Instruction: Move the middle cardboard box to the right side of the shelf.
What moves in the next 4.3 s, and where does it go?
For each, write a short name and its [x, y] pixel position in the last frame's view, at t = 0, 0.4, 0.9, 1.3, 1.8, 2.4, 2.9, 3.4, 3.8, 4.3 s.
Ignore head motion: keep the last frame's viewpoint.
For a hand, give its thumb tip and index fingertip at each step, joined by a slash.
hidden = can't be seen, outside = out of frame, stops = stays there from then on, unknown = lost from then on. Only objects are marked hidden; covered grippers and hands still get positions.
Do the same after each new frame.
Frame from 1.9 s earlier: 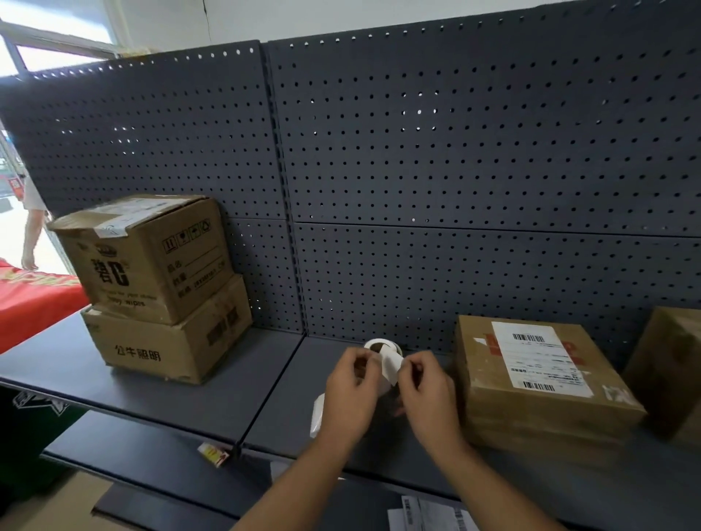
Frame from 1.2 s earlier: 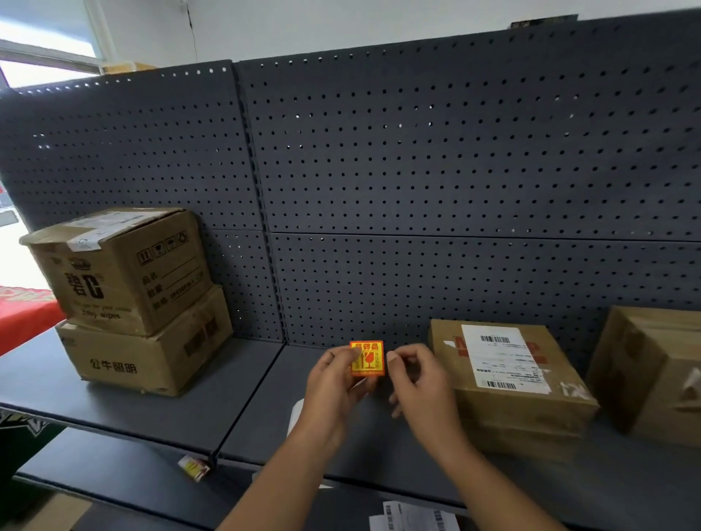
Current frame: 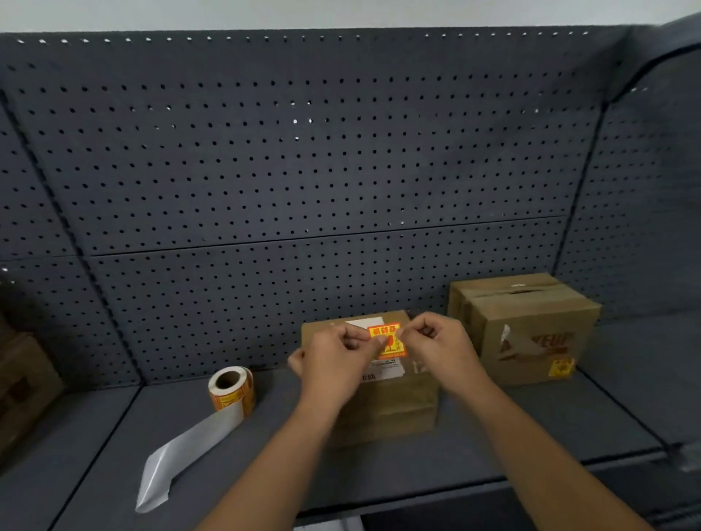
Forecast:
yellow-red fragile label: [387, 340] [415, 351] [415, 357] [416, 359] [415, 362] [414, 361] [414, 365] stops
left hand: [388, 332]/[372, 341] [425, 342]/[388, 332] [414, 347]/[387, 342] [414, 347]/[389, 340] [416, 348]/[393, 342] [408, 350]/[398, 342] [398, 351]/[395, 339] [404, 339]/[397, 332] [402, 343]/[398, 327] [411, 347]/[399, 324]
right hand: [401, 331]/[401, 340] [428, 343]/[429, 351] [425, 348]/[427, 355] [425, 350]/[426, 356] [416, 348]/[427, 358] [410, 360]/[426, 355] [426, 352]/[426, 345] [421, 345]/[421, 362] [412, 342]/[423, 360] [414, 340]/[422, 361]

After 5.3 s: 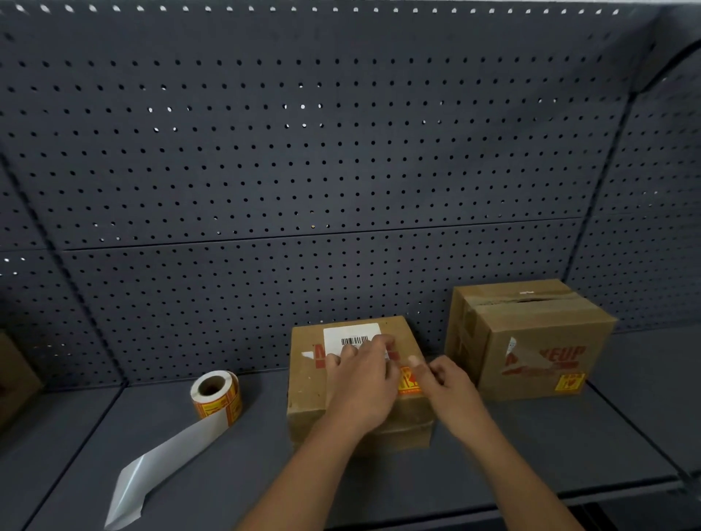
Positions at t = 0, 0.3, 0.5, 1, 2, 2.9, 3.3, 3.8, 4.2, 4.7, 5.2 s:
cardboard box with red lettering and white shipping label: [359, 385] [359, 385] [359, 385] [353, 395] [354, 376] [356, 398] [355, 396] [372, 395] [443, 400] [561, 419] [592, 411]
yellow-red fragile label: [409, 381] [408, 379] [403, 382] [403, 382] [408, 412] [405, 456] [405, 453] [426, 458] [512, 472] [653, 492] [687, 469]
left hand: [396, 353]/[393, 332] [396, 357]/[395, 337] [366, 342]/[374, 330] [300, 356]/[279, 356] [315, 381]/[292, 346] [283, 334]/[268, 329] [299, 350]/[302, 343] [318, 340]/[321, 336] [385, 342]/[374, 329] [504, 350]/[468, 333] [550, 356]/[486, 335]
right hand: [410, 358]/[418, 380] [417, 357]/[418, 378] [418, 354]/[421, 385] [408, 343]/[404, 357] [398, 370]/[393, 351] [425, 325]/[418, 319] [405, 340]/[396, 335] [429, 337]/[420, 329] [510, 337]/[500, 330] [639, 350]/[617, 346] [651, 345]/[635, 336]

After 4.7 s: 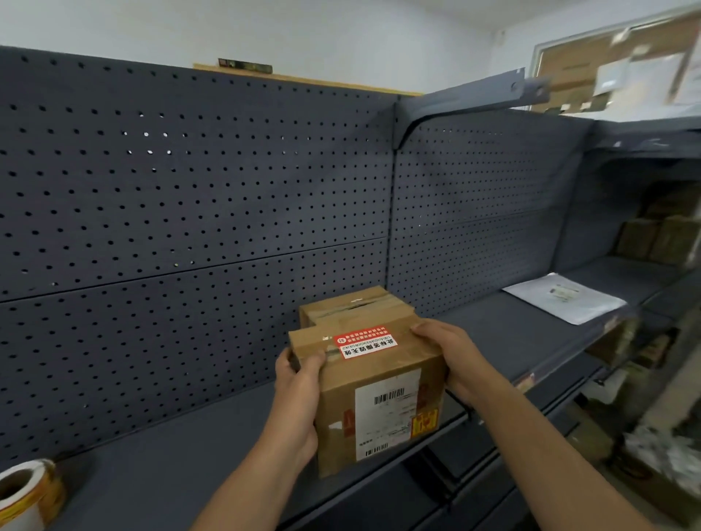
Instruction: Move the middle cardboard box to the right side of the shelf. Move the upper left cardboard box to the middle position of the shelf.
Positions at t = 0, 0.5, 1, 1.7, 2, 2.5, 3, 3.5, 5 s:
cardboard box with red lettering and white shipping label: [370, 392] [388, 385] [399, 384] [384, 376] stops
yellow-red fragile label: [425, 423] [447, 400] [458, 396] [457, 404] hidden hidden hidden hidden hidden
left hand: [324, 350]/[302, 343] [360, 346]/[321, 341] [366, 341]/[331, 343] [322, 351]/[317, 319] [247, 386]/[247, 348] outside outside unknown
right hand: [413, 327]/[403, 327] [426, 322]/[419, 318] [437, 322]/[433, 317] [409, 334]/[405, 316] [343, 352]/[337, 330] [169, 389]/[168, 360] outside outside outside

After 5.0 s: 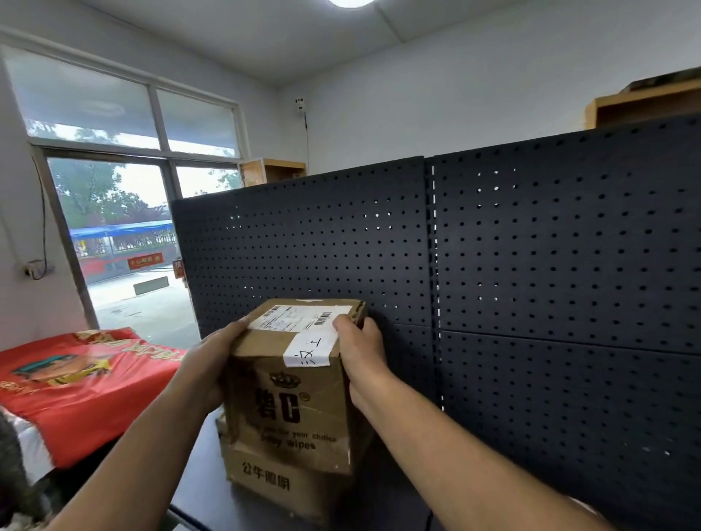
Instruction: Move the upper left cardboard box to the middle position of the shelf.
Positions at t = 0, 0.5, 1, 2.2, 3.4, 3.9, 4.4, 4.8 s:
baby wipes cardboard box: [296, 383] [413, 412] outside outside outside outside outside outside
left hand: [257, 319]/[256, 335] [347, 327]/[353, 331] [591, 401]/[594, 396] outside outside outside outside/[696, 444] outside/[633, 498]
right hand: [336, 321]/[337, 320] [476, 336]/[463, 338] outside outside outside outside outside outside

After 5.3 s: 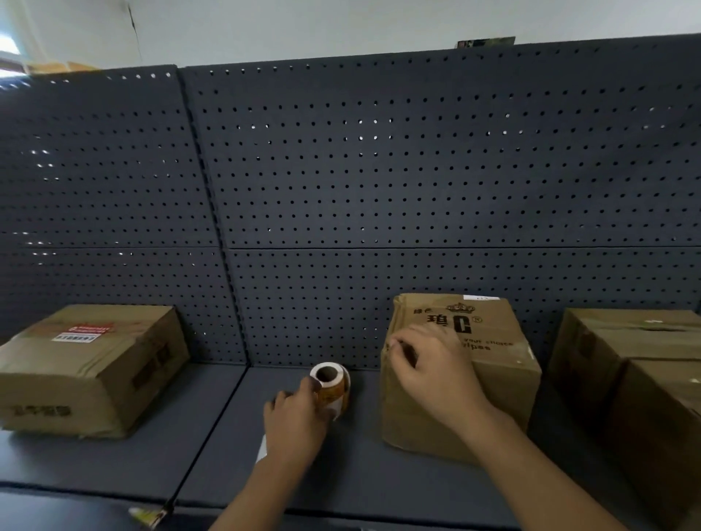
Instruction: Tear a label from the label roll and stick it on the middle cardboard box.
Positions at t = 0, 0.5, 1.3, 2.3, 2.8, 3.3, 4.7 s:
yellow-red fragile label: hidden hidden hidden [347, 404] [351, 397] [355, 389] [401, 329]
left hand: [330, 406]/[318, 390] [312, 418]/[327, 400] [323, 410]/[330, 411] [319, 402]/[327, 393] [315, 394]/[323, 385] [327, 397]/[325, 382] [380, 325]/[390, 328]
right hand: [392, 341]/[384, 345] [338, 407]/[333, 416] [329, 408]/[323, 411] [356, 412]/[349, 421] [363, 412]/[359, 423] [369, 394]/[368, 408] [418, 334]/[414, 333]

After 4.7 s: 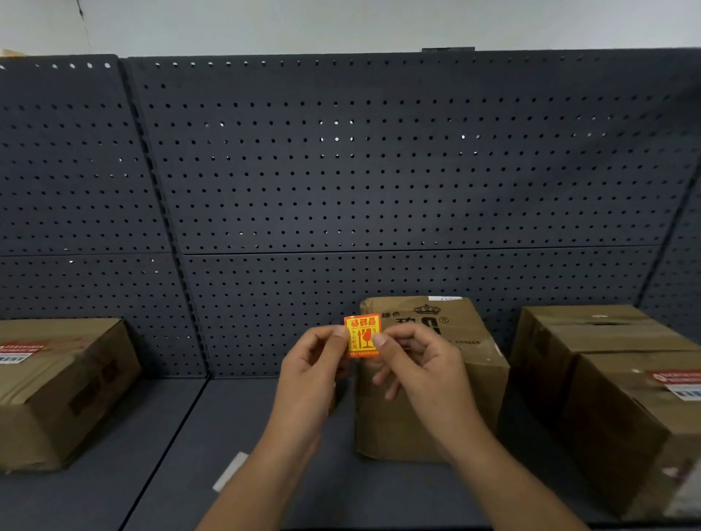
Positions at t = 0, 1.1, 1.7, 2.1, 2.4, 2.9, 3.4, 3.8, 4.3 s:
yellow-red fragile label: [364, 335] [483, 340] [481, 347] [477, 349] [478, 350] [482, 352] [478, 355] [478, 354] [470, 354]
left hand: [343, 331]/[353, 335] [473, 328]/[466, 333] [473, 344]/[465, 347] [474, 348]/[461, 346] [474, 346]/[458, 343] [472, 344]/[466, 340] [474, 341]/[465, 341] [467, 332]/[462, 323] [451, 332]/[458, 320]
right hand: [380, 340]/[377, 338] [494, 340]/[500, 350] [492, 350]/[500, 355] [486, 352]/[498, 354] [489, 352]/[495, 354] [489, 345]/[492, 362] [482, 342]/[498, 355] [478, 328]/[492, 350] [474, 326]/[480, 350]

